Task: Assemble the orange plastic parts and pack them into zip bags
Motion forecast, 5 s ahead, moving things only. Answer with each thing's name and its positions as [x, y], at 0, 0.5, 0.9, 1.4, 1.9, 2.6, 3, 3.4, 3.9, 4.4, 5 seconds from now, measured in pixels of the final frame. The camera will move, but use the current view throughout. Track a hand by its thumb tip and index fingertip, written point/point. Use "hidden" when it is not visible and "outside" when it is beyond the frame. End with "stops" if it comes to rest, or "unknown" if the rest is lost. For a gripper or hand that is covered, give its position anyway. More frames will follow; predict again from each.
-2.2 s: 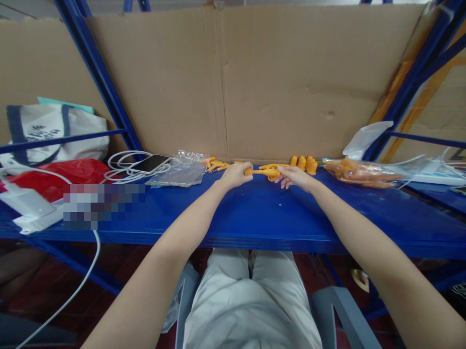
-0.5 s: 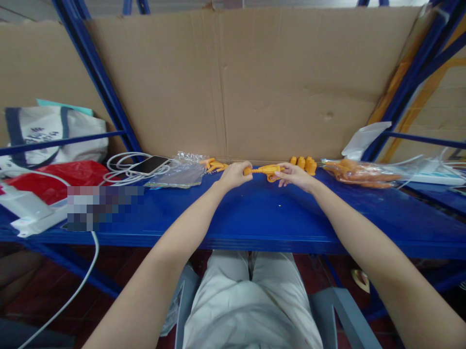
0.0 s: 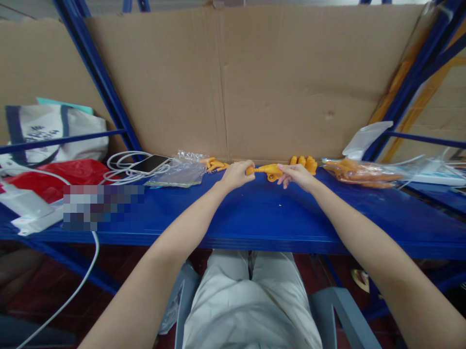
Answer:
orange plastic corkscrew: [266, 170] [265, 169] [276, 159] hidden hidden hidden hidden hidden hidden hidden hidden
orange T-handle with metal screw: hidden hidden [240, 164] [240, 164] [236, 166] [242, 173] [245, 176] [246, 179] [245, 179] [247, 181] [249, 174]
orange corkscrew body: hidden hidden hidden hidden hidden hidden hidden hidden hidden [312, 166] [281, 172]
left hand: [249, 174]/[252, 169] [250, 173]/[253, 168] [241, 173]/[243, 160] [237, 177]/[238, 172] [237, 176]/[239, 176] [249, 180]/[254, 183] [238, 177]/[247, 172] [240, 180]/[246, 177] [236, 180]/[245, 178] [237, 180]/[245, 180] [242, 176]/[246, 172]
right hand: [273, 164]/[276, 175] [274, 164]/[274, 170] [276, 166]/[278, 157] [268, 175]/[262, 169] [267, 180]/[265, 167] [304, 173]/[309, 160] [302, 172]/[306, 165] [302, 172]/[306, 166] [300, 172]/[304, 166] [307, 168]/[308, 165] [283, 175]/[275, 169]

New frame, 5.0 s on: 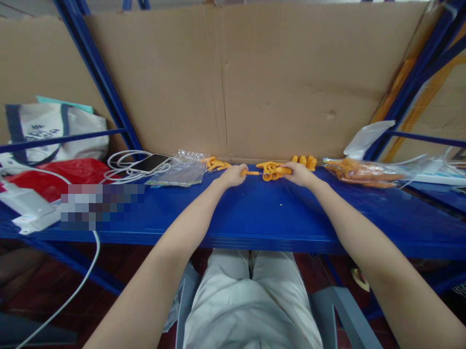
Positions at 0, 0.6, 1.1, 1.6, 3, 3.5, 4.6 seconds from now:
orange T-handle with metal screw: [250, 174] [250, 170] [253, 172] [253, 171] [253, 170] [251, 170] [259, 157]
orange corkscrew body: [282, 172] [276, 172] [273, 172] [274, 172] [273, 171] [272, 170] [278, 161]
left hand: [243, 175]/[247, 171] [246, 174]/[250, 170] [249, 176]/[252, 170] [251, 175]/[254, 169] [251, 174]/[253, 168] [249, 174]/[251, 168] [252, 172]/[253, 157]
right hand: [284, 175]/[276, 168] [276, 175]/[267, 169] [271, 177]/[267, 167] [275, 160]/[274, 174] [278, 159]/[273, 174] [273, 176]/[269, 165] [279, 165]/[278, 159]

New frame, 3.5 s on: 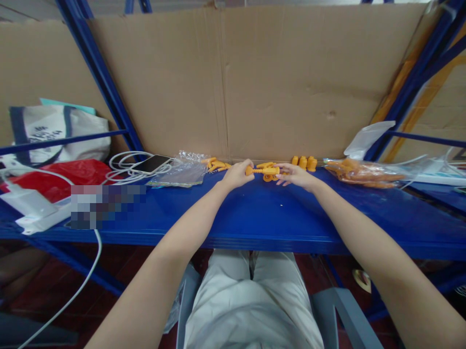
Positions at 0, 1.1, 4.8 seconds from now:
orange T-handle with metal screw: [252, 171] [259, 158] hidden
orange corkscrew body: [272, 171] [278, 162] hidden
clear zip bag with colorful header: hidden [179, 171] [221, 157]
left hand: [249, 175]/[252, 168] [253, 173]/[253, 158] [229, 168]/[234, 166]
right hand: [273, 176]/[270, 166] [280, 165]/[279, 160] [274, 176]/[268, 166]

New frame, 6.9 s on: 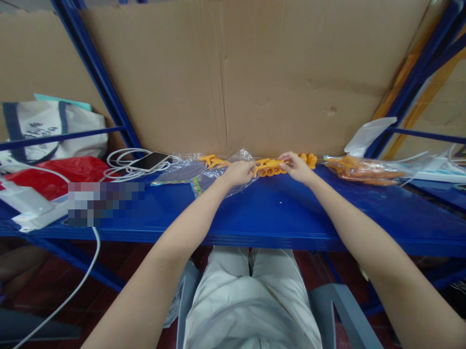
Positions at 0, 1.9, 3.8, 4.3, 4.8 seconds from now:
clear zip bag with colorful header: [222, 174] [252, 171] [255, 180] [247, 174] [230, 172]
orange plastic corkscrew: [269, 163] [259, 175] [244, 184] [234, 180] [224, 177]
left hand: [249, 171]/[253, 172] [228, 170]/[229, 174] [236, 171]/[237, 174] [227, 168]/[226, 168] [217, 165]/[211, 164]
right hand: [276, 165]/[278, 160] [264, 178]/[270, 180] [259, 185]/[254, 182] [276, 163]/[272, 165] [268, 179]/[259, 169]

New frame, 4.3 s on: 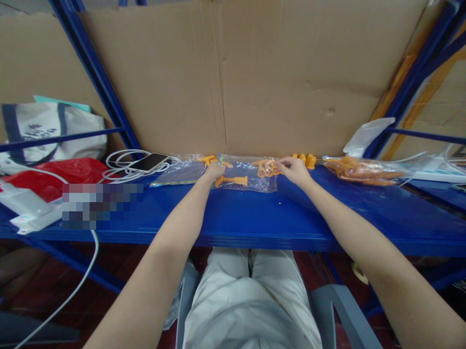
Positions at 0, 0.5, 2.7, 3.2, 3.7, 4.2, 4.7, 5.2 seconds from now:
clear zip bag with colorful header: [246, 174] [229, 173] hidden [240, 176] [243, 178] [248, 184] stops
orange plastic corkscrew: [233, 180] [224, 178] hidden [228, 182] [231, 183] [234, 188] [243, 189] [242, 189]
orange plastic corkscrew: hidden hidden [269, 169] [259, 173] [256, 171] [251, 178] [250, 175] [247, 173]
left hand: [226, 169]/[226, 169] [216, 166]/[211, 164] unknown
right hand: [276, 164]/[272, 165] [267, 180]/[258, 169] [273, 171]/[277, 164] [265, 174]/[269, 170] [261, 176]/[265, 170] [256, 186]/[256, 178] [253, 181]/[255, 175] [257, 183]/[254, 168]

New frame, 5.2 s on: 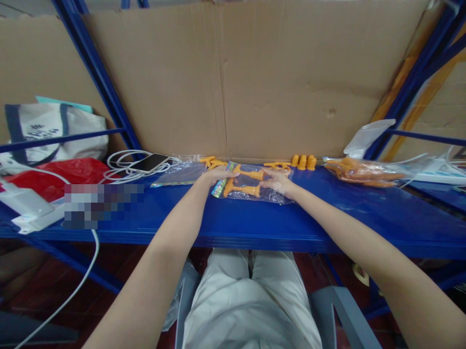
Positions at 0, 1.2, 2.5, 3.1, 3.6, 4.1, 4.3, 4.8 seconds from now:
clear zip bag with colorful header: [251, 183] [243, 175] [251, 177] [254, 179] [254, 179] [256, 181] stops
orange plastic corkscrew: [242, 190] [234, 181] [243, 181] [245, 183] [246, 183] [247, 185] stops
orange plastic corkscrew: [248, 174] [236, 172] [245, 173] [248, 174] [249, 174] [252, 176] stops
left hand: [244, 176]/[238, 180] [225, 169]/[219, 164] [242, 172]/[240, 171] [245, 174]/[243, 171] [246, 175]/[245, 172] [249, 174]/[249, 170] [245, 167]/[242, 164] [250, 169]/[246, 166]
right hand: [257, 184]/[254, 169] [275, 179]/[275, 174] [280, 175]/[276, 172] [283, 178]/[278, 180] [282, 175]/[284, 168] [276, 177]/[274, 178] [277, 172]/[272, 171] [277, 171]/[277, 173]

